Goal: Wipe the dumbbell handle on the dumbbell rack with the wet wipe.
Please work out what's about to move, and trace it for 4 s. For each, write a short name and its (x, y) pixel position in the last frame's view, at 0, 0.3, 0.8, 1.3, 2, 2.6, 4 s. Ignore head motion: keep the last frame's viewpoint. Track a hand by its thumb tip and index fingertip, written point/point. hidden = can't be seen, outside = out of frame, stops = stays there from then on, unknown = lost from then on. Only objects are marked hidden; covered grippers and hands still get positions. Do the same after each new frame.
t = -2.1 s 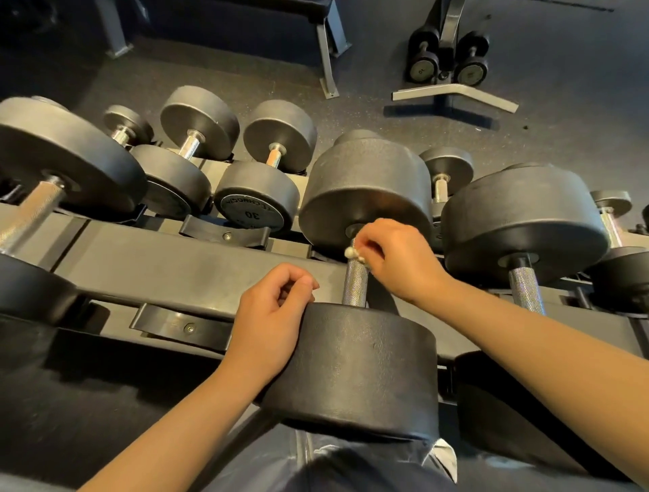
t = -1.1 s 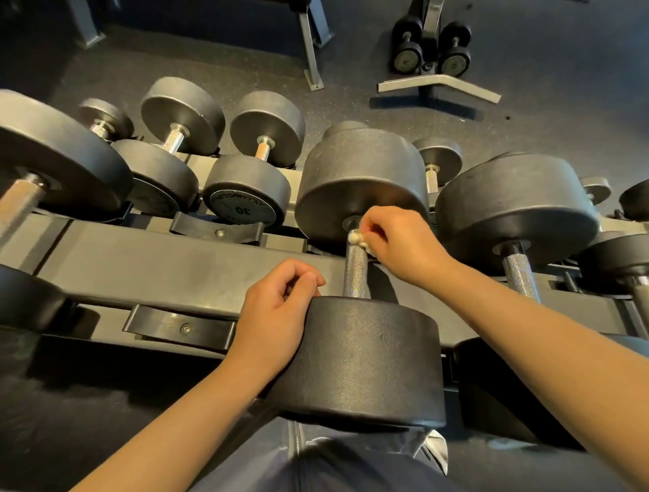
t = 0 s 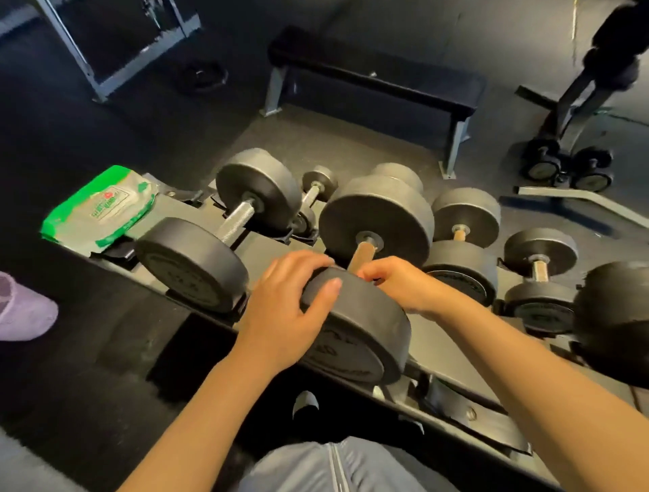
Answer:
crumpled white wet wipe: (420, 297) (353, 277) (368, 283) (367, 241) (372, 242) (376, 243) (372, 237)
left hand: (337, 277)/(335, 263) (344, 269)/(341, 273) (338, 266)/(337, 277) (346, 251)/(333, 283) (348, 247)/(341, 283) (354, 258)/(332, 279) (345, 248)/(327, 275)
right hand: (355, 296)/(353, 299) (357, 271)/(359, 273) (373, 275)/(371, 276) (374, 243)/(372, 240) (346, 235)/(341, 236) (380, 250)/(378, 244) (382, 240)/(379, 235)

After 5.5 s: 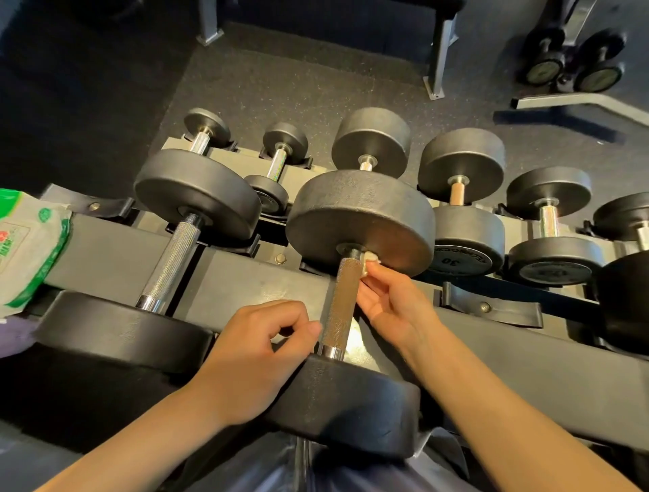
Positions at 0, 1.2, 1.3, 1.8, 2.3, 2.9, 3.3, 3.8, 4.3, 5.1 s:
crumpled white wet wipe: (369, 261) hidden hidden (361, 258) (347, 295) (326, 349) (355, 367) (348, 363) (341, 360) (331, 351)
left hand: (320, 326)/(305, 349) (322, 328)/(311, 348) (321, 330)/(305, 348) (317, 332)/(297, 343) (316, 327)/(298, 339) (305, 306)/(295, 344) (304, 307)/(289, 348) (305, 307)/(301, 340) (257, 283)/(277, 310) (252, 279)/(267, 292)
right hand: (360, 264)/(354, 260) (339, 265)/(335, 260) (333, 258)/(332, 258) (367, 264)/(361, 261) (336, 250)/(329, 254) (348, 360)/(316, 350) (348, 350)/(328, 354) (361, 362)/(339, 360) (326, 354)/(316, 361) (309, 344)/(304, 328)

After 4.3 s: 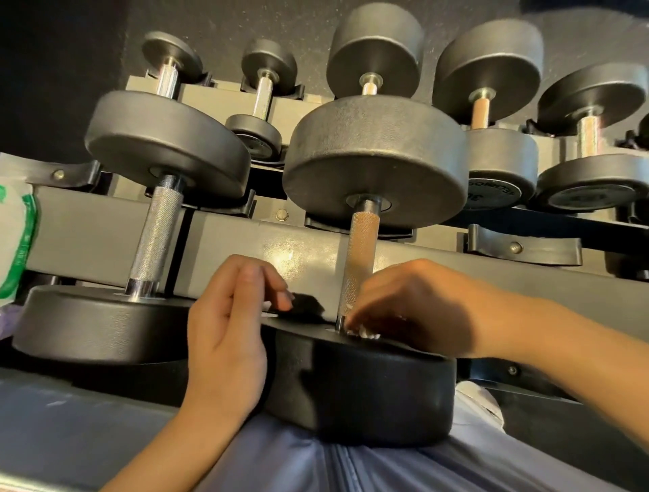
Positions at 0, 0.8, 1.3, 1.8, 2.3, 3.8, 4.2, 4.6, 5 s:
crumpled white wet wipe: (365, 333) (353, 324) (345, 319) (353, 279) (358, 214) (362, 214) (355, 232) (348, 250) (341, 268)
left hand: (257, 265)/(286, 292) (251, 255)/(271, 269) (274, 264)/(288, 281) (344, 327)/(347, 332) (366, 343)/(367, 346) (351, 345)/(352, 338) (349, 341)/(353, 337) (340, 353)/(339, 336) (337, 356)/(336, 334)
right hand: (347, 328)/(338, 336) (327, 313)/(320, 299) (349, 315)/(334, 317) (358, 288)/(350, 277) (368, 222)/(362, 216) (380, 218)/(365, 210) (355, 267)/(344, 260) (343, 326)/(342, 328) (345, 268)/(339, 265)

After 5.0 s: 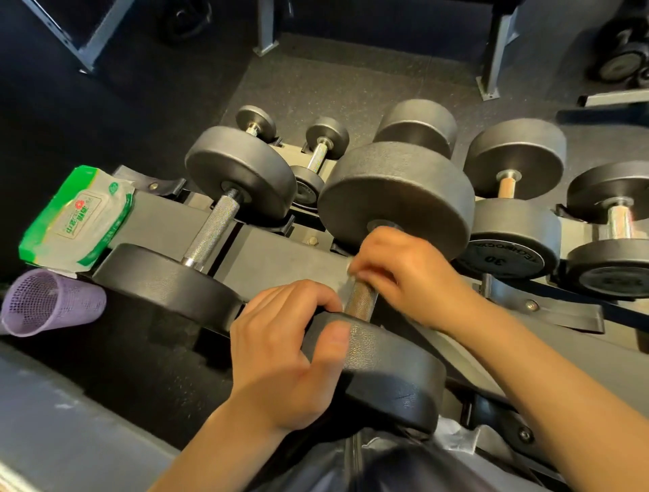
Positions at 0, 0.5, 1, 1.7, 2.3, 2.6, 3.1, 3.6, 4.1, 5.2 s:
crumpled white wet wipe: (352, 276) (382, 231) (390, 268) (386, 283) (392, 257) (390, 259) (382, 290) (390, 251) (376, 262) hidden
left hand: (329, 309)/(335, 310) (333, 306)/(337, 309) (337, 308)/(341, 309) (336, 309)/(338, 312) (341, 309)/(345, 310) (342, 311)/(343, 311) (341, 312)/(344, 313) (336, 312)/(343, 308) (334, 310)/(338, 314) (292, 308)/(319, 320)
right hand: (355, 275)/(351, 273) (393, 236)/(388, 232) (386, 277)/(394, 268) (384, 280)/(388, 278) (386, 239)/(378, 234) (388, 254)/(378, 243) (380, 300)/(377, 290) (380, 253)/(379, 237) (385, 264)/(377, 258) (372, 244)/(362, 244)

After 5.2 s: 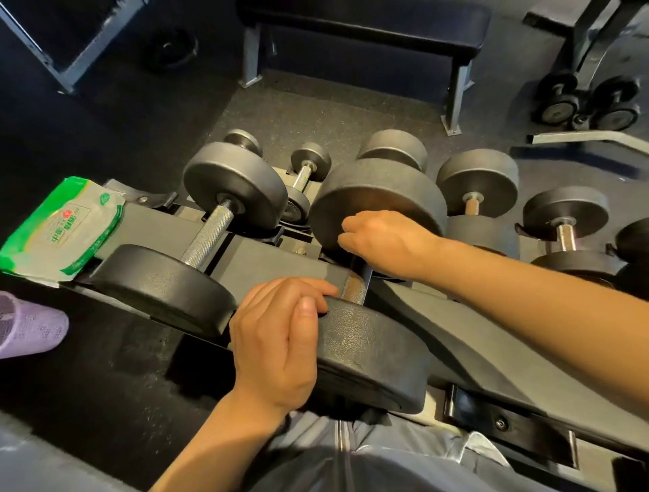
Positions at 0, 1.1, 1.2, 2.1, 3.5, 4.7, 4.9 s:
crumpled white wet wipe: hidden (357, 294) (378, 252) (263, 219) (228, 196) (235, 210) (234, 212)
left hand: (298, 290)/(319, 305) (313, 294)/(326, 308) (311, 293)/(326, 306) (218, 245)/(232, 256) (145, 238)/(137, 255) (146, 239)/(135, 252) (141, 238)/(141, 257)
right hand: (359, 248)/(351, 248) (366, 286)/(361, 285) (385, 256)/(380, 254) (269, 218)/(255, 205) (232, 220)/(226, 204) (237, 216)/(226, 208) (238, 212)/(231, 205)

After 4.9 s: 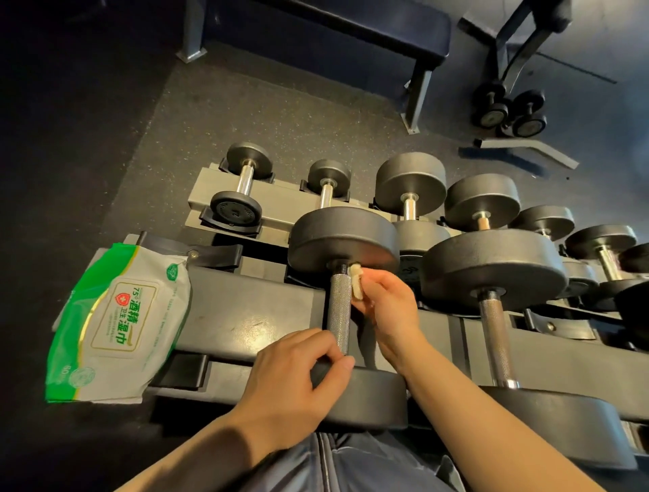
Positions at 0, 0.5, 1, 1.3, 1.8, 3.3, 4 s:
crumpled white wet wipe: (356, 280) (353, 275) (349, 270) (349, 282) (332, 274) (356, 365) (326, 364)
left hand: (351, 359)/(334, 375) (352, 359)/(335, 377) (345, 354)/(328, 383) (346, 353)/(328, 376) (347, 354)/(334, 375) (306, 330)/(320, 336) (276, 330)/(278, 307)
right hand: (360, 279)/(352, 272) (318, 281)/(315, 270) (356, 279)/(354, 277) (346, 287)/(339, 278) (342, 289)/(333, 277) (377, 358)/(367, 370) (300, 348)/(294, 347)

